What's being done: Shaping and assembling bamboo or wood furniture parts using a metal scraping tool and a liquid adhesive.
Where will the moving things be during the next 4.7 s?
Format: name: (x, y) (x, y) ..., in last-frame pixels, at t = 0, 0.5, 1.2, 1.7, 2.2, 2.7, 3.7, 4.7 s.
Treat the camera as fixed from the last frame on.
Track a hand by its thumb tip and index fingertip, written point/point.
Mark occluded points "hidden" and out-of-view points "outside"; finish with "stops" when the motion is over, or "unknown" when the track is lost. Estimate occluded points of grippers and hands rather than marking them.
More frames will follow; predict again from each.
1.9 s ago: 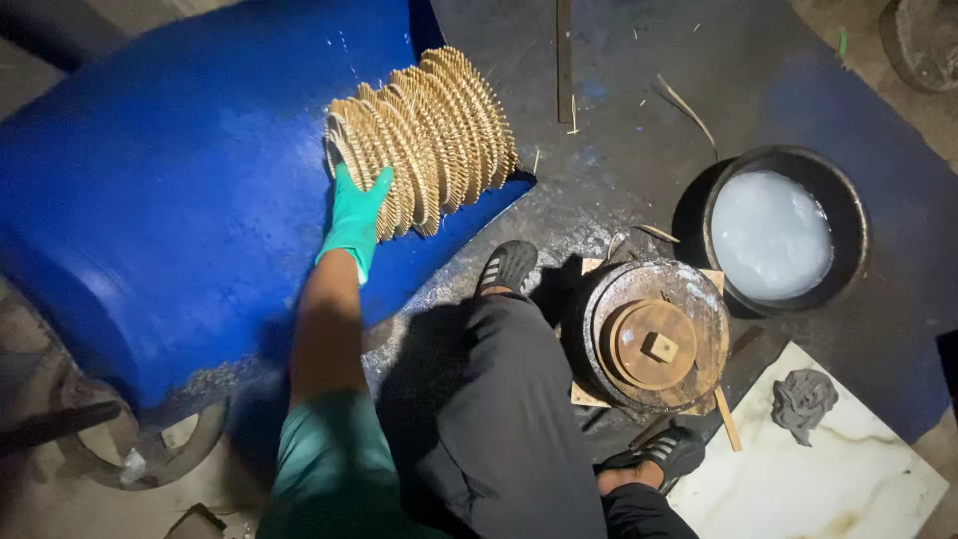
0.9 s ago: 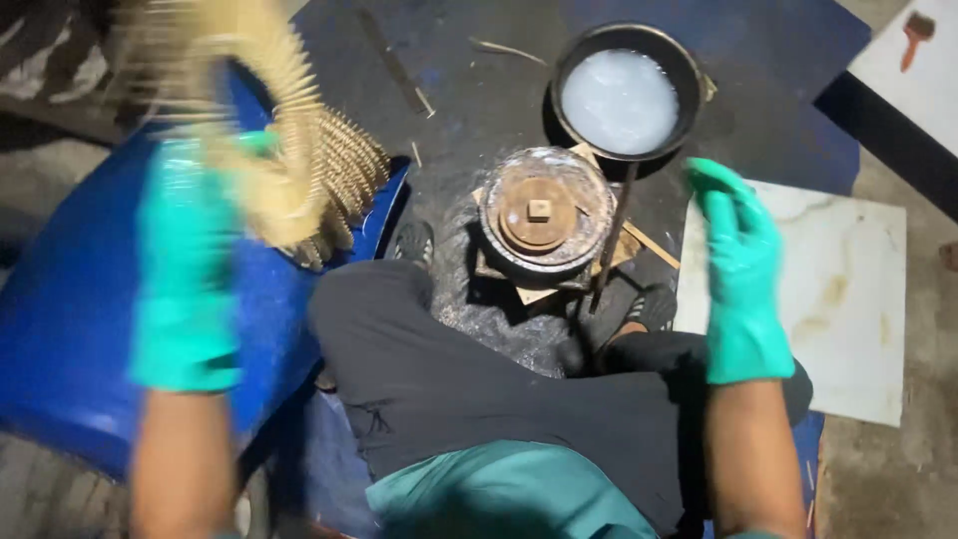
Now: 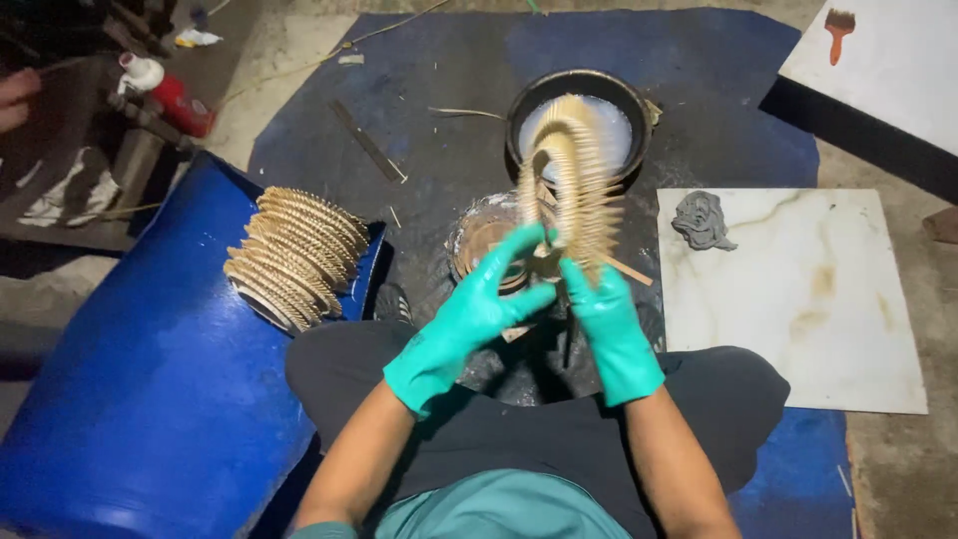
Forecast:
spoked woven bamboo ring: (570, 187) (505, 192) (436, 179) (448, 185) (484, 181) (500, 182) (525, 191) (513, 193)
long flat metal scraping tool: (569, 326) (595, 301) (612, 285) (615, 284) (682, 249) (576, 324) (571, 330) (564, 329)
left hand: (550, 299)/(542, 237) (451, 238)/(444, 219) (405, 235)/(401, 223) (407, 238)/(406, 231) (428, 231)/(422, 213) (440, 230)/(432, 211) (452, 230)/(442, 207) (441, 225)/(432, 206)
right hand: (562, 266)/(566, 237) (550, 281)/(580, 233) (607, 309)/(613, 309) (622, 276)/(612, 300) (664, 232)/(686, 193) (557, 290)/(553, 257) (554, 298)/(538, 269) (548, 294)/(536, 266)

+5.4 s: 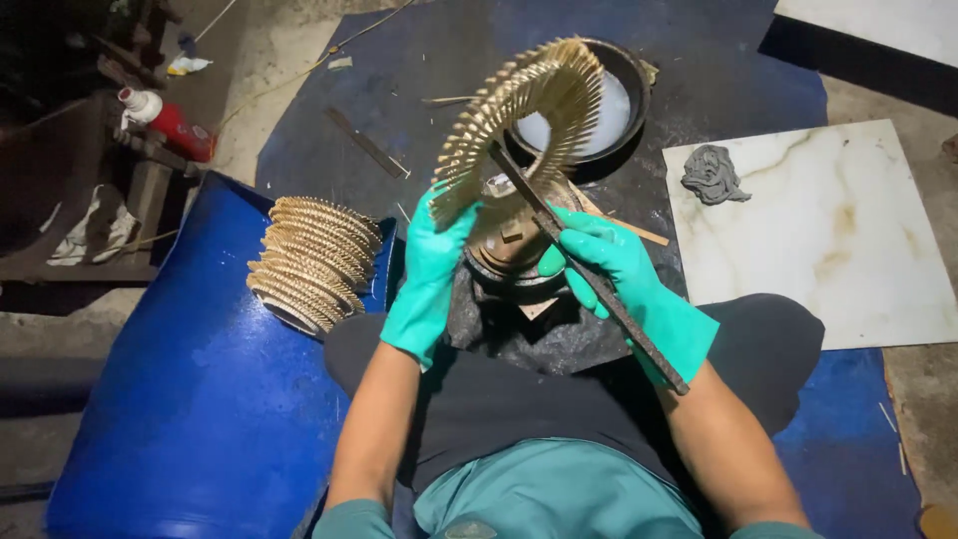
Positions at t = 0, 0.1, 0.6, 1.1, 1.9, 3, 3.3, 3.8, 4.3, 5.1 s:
spoked woven bamboo ring: (518, 135) (507, 139) (504, 138) (512, 151) (492, 138) (493, 127) (506, 133) (498, 135) (515, 131) (511, 141)
long flat metal scraping tool: (588, 269) (586, 267) (578, 279) (589, 288) (586, 272) (589, 295) (582, 285) (578, 262) (580, 273) (576, 285)
left hand: (472, 207)/(458, 180) (462, 204)/(452, 179) (449, 196)/(443, 181) (454, 195)/(447, 179) (447, 200)/(439, 184) (442, 200)/(432, 185) (446, 197)/(438, 182) (443, 194)/(435, 181) (445, 192)/(437, 178) (446, 201)/(436, 186)
right hand: (570, 236)/(543, 213) (566, 237)/(542, 212) (555, 253)/(537, 230) (562, 260)/(542, 240) (564, 239)/(548, 212) (554, 242)/(536, 226) (557, 253)/(539, 232) (560, 233)/(545, 206) (557, 252)/(536, 228) (555, 254)/(534, 235)

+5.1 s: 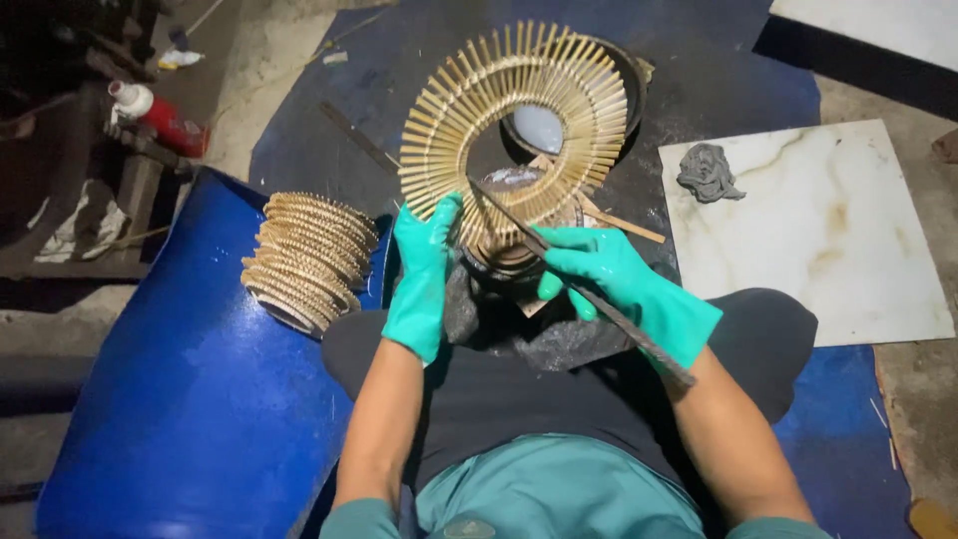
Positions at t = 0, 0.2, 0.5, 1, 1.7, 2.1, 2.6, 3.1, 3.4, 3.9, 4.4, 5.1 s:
spoked woven bamboo ring: (513, 139) (518, 132) (505, 139) (521, 142) (505, 143) (511, 134) (504, 134) (528, 141) (516, 150) (512, 147) (508, 163) (538, 226)
long flat metal scraping tool: (579, 281) (584, 272) (593, 275) (595, 287) (586, 292) (591, 271) (586, 266) (597, 274) (594, 266) (597, 281) (642, 185) (606, 161)
left hand: (449, 200)/(439, 185) (453, 195)/(447, 182) (450, 197)/(442, 181) (451, 196)/(445, 182) (447, 201)/(440, 190) (461, 204)/(449, 184) (448, 201)/(439, 190) (457, 202)/(451, 184) (458, 210)/(450, 193) (453, 208)/(441, 190) (455, 207)/(454, 195) (483, 244)/(467, 235)
right hand: (558, 250)/(537, 232) (561, 248)/(538, 226) (563, 238)/(540, 213) (562, 251)/(539, 233) (556, 261)/(535, 239) (572, 236)/(541, 218) (565, 243)/(546, 222) (571, 251)/(548, 233) (569, 238)/(543, 216) (570, 254)/(545, 236) (642, 190)/(615, 186) (607, 226)/(611, 229)

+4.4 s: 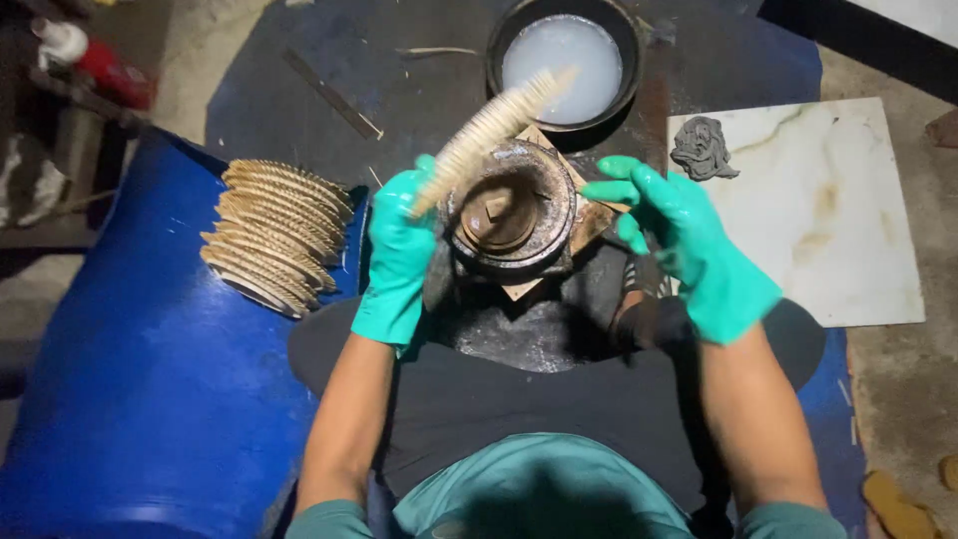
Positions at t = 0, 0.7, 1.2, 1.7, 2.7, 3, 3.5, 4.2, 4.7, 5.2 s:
spoked woven bamboo ring: (488, 138) (518, 199) (518, 206) (512, 202) (526, 202) (521, 196) (524, 186) (523, 191) (530, 196) (532, 183)
long flat metal scraping tool: (656, 202) (599, 147) (597, 182) (556, 58) stops
round wooden turntable mold: (506, 208) (506, 208) (506, 208) (506, 208) (506, 208) (506, 208) (526, 192) (523, 196) (529, 200) (532, 188)
left hand: (429, 187)/(428, 174) (460, 218)/(442, 207) (460, 221)/(451, 218) (497, 183)/(489, 172) (511, 181)/(505, 186) (496, 178)/(486, 181) (473, 198)/(444, 185) (473, 199)/(446, 178) (518, 214)/(483, 180) (486, 182)/(483, 169)
right hand: (636, 177)/(606, 168) (591, 201)/(594, 203) (603, 206)/(619, 189) (527, 169)/(550, 170) (529, 175)/(537, 177) (549, 158)/(572, 155) (568, 163)/(597, 161) (563, 168)/(593, 152) (514, 174)/(538, 170) (587, 99)/(604, 102)

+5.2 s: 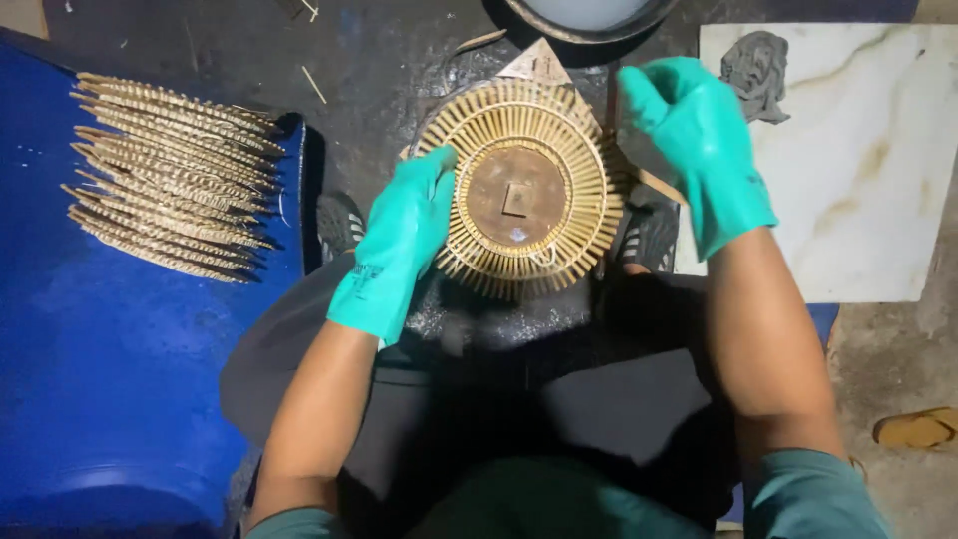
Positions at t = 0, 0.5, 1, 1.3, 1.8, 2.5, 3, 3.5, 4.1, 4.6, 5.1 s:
spoked woven bamboo ring: (518, 189) (513, 188) (494, 189) (489, 190) (484, 191) (484, 180) (480, 168) (493, 177) (491, 170) stops
long flat metal scraping tool: (611, 142) (611, 142) (620, 198) (656, 228) hidden (710, 378) (769, 393) (768, 373) (757, 380) (777, 414) (763, 423)
round wooden turntable mold: (518, 198) (516, 193) (497, 194) (487, 194) (488, 192) (490, 182) (493, 169) (500, 179) (501, 173) stops
left hand: (453, 184)/(449, 156) (533, 231)/(504, 160) (517, 232)/(481, 161) (495, 229)/(466, 161) (502, 219)/(469, 153) (499, 220)/(478, 151) (495, 217)/(482, 147) (508, 211)/(502, 149) (505, 211)/(505, 148) (506, 205)/(502, 143) (509, 202)/(502, 137)
right hand: (620, 83)/(642, 77) (617, 170)/(648, 178) (578, 195)/(594, 190) (597, 200)/(604, 204) (723, 249)/(741, 208) (585, 270)/(571, 243) (619, 273)/(603, 244) (613, 261)/(607, 231) (600, 265)/(592, 238) (607, 282)/(598, 252) (604, 287)/(591, 263)

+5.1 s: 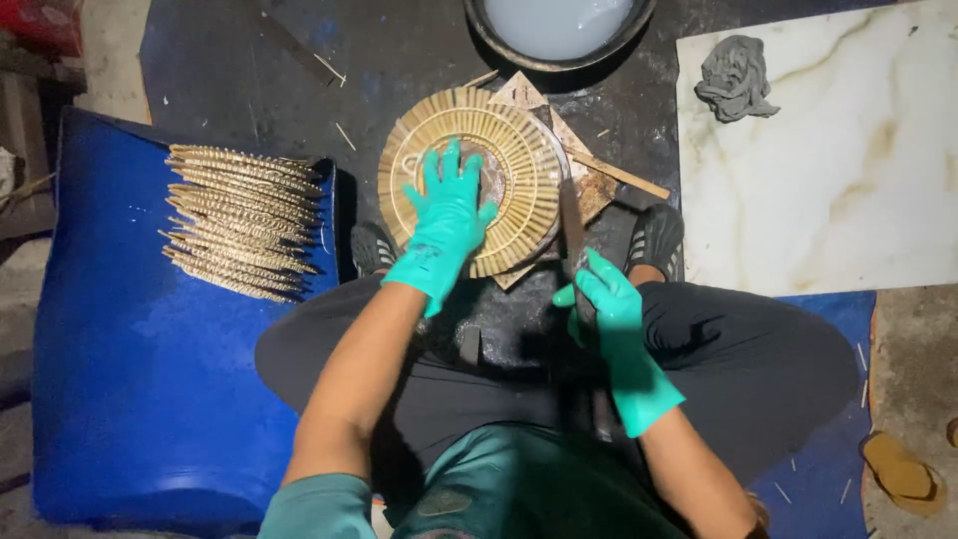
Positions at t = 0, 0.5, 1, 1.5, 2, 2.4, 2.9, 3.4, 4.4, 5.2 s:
spoked woven bamboo ring: (470, 183) (471, 180) (481, 185) (486, 185) (489, 199) (483, 193) (483, 199) (485, 200) (479, 201) (483, 188)
long flat metal scraping tool: (585, 304) (577, 298) (577, 287) (584, 290) (575, 294) (592, 298) (595, 299) (593, 297) (591, 297) (640, 267)
round wooden turntable mold: (476, 183) (477, 180) (484, 182) (486, 184) (490, 198) (484, 194) (487, 198) (488, 199) (483, 200) (483, 188)
left hand: (488, 213)/(473, 160) (500, 208)/(461, 150) (499, 220)/(486, 163) (503, 216)/(468, 159) (510, 222)/(476, 166) (504, 223)/(470, 163) (499, 228)/(476, 165) (503, 233)/(483, 169) (489, 238)/(493, 175) (471, 205)/(447, 166)
right hand: (578, 273)/(568, 255) (576, 268)/(569, 248) (573, 259)/(571, 235) (583, 273)/(581, 249) (568, 262)/(560, 241) (596, 267)/(586, 253) (592, 276)/(587, 262) (591, 271)/(589, 248) (582, 261)/(573, 242) (634, 229)/(633, 212)

